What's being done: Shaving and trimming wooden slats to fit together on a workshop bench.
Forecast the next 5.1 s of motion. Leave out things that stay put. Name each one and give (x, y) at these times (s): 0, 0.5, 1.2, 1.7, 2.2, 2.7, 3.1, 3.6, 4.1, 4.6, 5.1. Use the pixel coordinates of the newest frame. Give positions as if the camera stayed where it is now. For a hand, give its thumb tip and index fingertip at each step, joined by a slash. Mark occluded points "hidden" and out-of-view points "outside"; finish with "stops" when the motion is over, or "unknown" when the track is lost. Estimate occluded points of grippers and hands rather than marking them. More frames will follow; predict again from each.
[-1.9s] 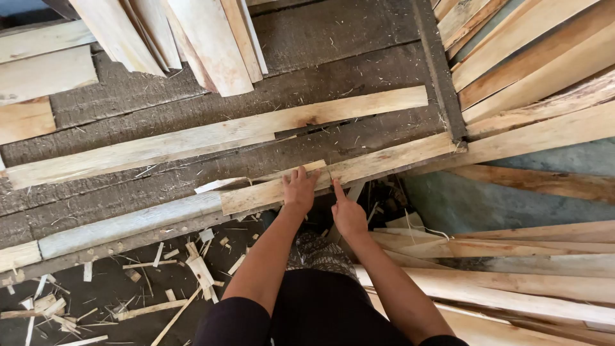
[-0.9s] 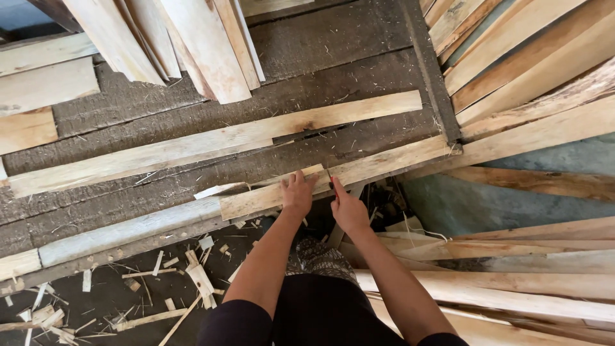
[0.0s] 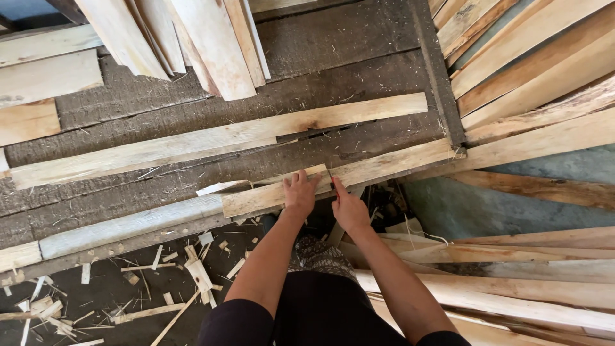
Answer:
red utility knife: (332, 180) (336, 187) (351, 196) (337, 185) (257, 166) (167, 146) (167, 147) (174, 149) (171, 152) (140, 152) (127, 148)
wooden slat with dark speckled grain: (338, 176) (339, 177) (341, 177) (330, 176) (247, 158) (167, 145) (168, 153) (154, 145) (152, 146) (151, 146) (145, 144)
left hand: (308, 192)/(318, 172) (308, 192)/(317, 172) (311, 188)/(312, 170) (298, 197)/(296, 172) (217, 177)/(214, 156) (143, 166)/(134, 142) (146, 176)/(142, 154) (128, 167)/(123, 142) (129, 164)/(130, 150) (137, 170)/(132, 149) (134, 167)/(127, 145)
right hand: (337, 201)/(336, 175) (341, 207)/(339, 183) (351, 208)/(353, 180) (336, 197)/(340, 172) (258, 178)/(258, 153) (168, 155)/(172, 148) (167, 156)/(173, 152) (174, 158)/(181, 154) (171, 162)/(178, 157) (141, 164)/(146, 153) (135, 164)/(130, 138)

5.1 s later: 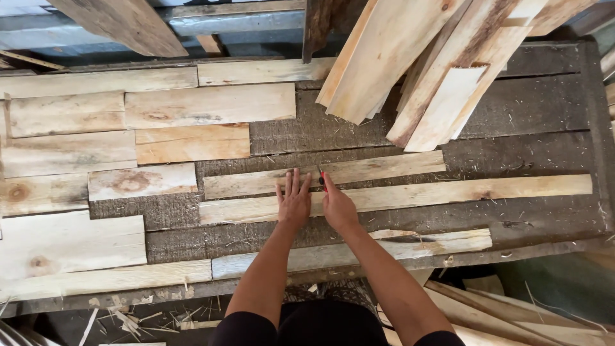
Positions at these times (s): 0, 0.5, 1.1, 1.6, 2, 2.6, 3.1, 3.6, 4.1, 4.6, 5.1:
red utility knife: (322, 180) (321, 180) (320, 179) (319, 180) (317, 179) (320, 197) (321, 181) (319, 178) (319, 190) (322, 186) (319, 177)
right hand: (326, 196)/(327, 171) (324, 196)/(325, 171) (323, 197)/(324, 172) (321, 198)/(323, 173) (320, 198)/(323, 173) (323, 214)/(325, 189) (325, 198)/(327, 175) (321, 196)/(324, 171) (321, 211)/(324, 185) (325, 203)/(327, 180) (321, 196)/(324, 171)

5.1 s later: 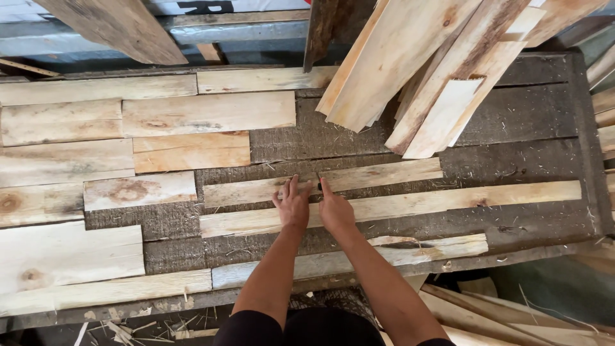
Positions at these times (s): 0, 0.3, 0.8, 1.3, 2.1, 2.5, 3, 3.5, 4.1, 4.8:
red utility knife: (320, 184) (318, 185) (322, 194) (326, 212) (322, 194) (321, 196) (323, 205) (324, 211) (339, 217) (332, 215)
wooden slat with dark speckled grain: (324, 181) (324, 181) (326, 181) (327, 183) (326, 182) (325, 181) (327, 183) (326, 182) (327, 182) (388, 184)
left hand: (304, 198)/(309, 183) (303, 198)/(308, 183) (305, 196)/(309, 183) (305, 196)/(309, 183) (302, 199)/(310, 184) (304, 198)/(318, 179) (305, 193)/(319, 180) (303, 197)/(318, 180) (314, 196)/(319, 188) (340, 202)/(336, 201)
right hand: (322, 203)/(325, 177) (321, 204)/(324, 178) (324, 215)/(326, 191) (329, 228)/(331, 205) (324, 213)/(328, 187) (324, 217)/(327, 191) (323, 227)/(328, 200) (325, 228)/(330, 205) (353, 206)/(354, 193) (367, 186)/(368, 180)

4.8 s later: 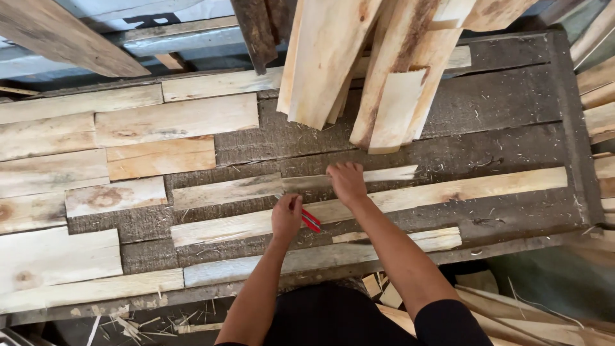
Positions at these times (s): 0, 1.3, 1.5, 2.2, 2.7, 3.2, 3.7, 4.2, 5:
wooden slat with dark speckled grain: (350, 178) (375, 186) (374, 193) (385, 201) (438, 203) (500, 218) (521, 221) (524, 220) (527, 219)
left hand: (300, 197)/(298, 196) (333, 222)/(334, 224) (324, 221)/(327, 220) (337, 236)/(338, 205) (386, 232)/(391, 202) (445, 241)/(453, 212) (460, 234)/(464, 213) (447, 222)/(453, 214) (455, 233)/(457, 214)
right hand: (329, 181)/(329, 175) (362, 200)/(359, 195) (362, 203)/(360, 201) (359, 210)/(358, 210) (401, 219)/(408, 226) (459, 229)/(463, 209) (484, 229)/(488, 214) (499, 225)/(502, 210) (479, 235)/(487, 215)

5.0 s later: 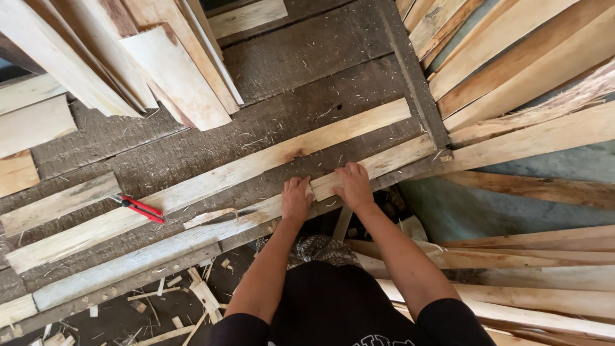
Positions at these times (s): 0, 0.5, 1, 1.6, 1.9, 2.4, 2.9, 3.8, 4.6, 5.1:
right hand: (333, 192)/(337, 171) (332, 191)/(338, 169) (331, 192)/(337, 171) (331, 192)/(339, 169) (326, 190)/(338, 166) (327, 187)/(338, 168) (326, 194)/(337, 168) (317, 194)/(331, 169) (331, 192)/(341, 169) (364, 172)/(377, 153)

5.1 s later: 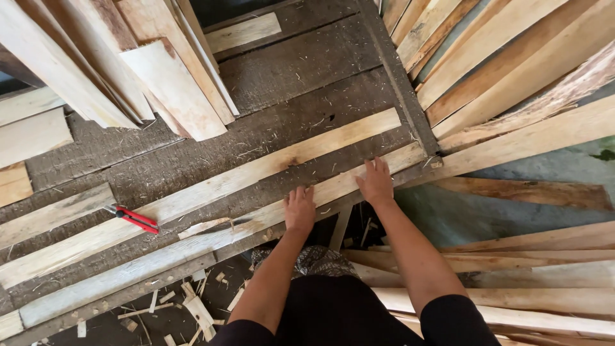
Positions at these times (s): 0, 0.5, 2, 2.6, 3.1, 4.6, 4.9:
long pale slat with a brown knot: (206, 191) (206, 191) (206, 191) (206, 191) (210, 197) (190, 187) (185, 188)
left hand: (314, 205)/(312, 186) (314, 202)/(317, 188) (294, 207)/(294, 196) (239, 211)/(237, 205) (213, 211)/(205, 190) (198, 215)/(197, 205) (187, 208)/(184, 206)
right hand: (356, 179)/(367, 159) (357, 178)/(368, 159) (321, 201)/(327, 176) (272, 198)/(273, 181) (253, 184)/(238, 171) (209, 218)/(202, 193) (196, 203)/(195, 189)

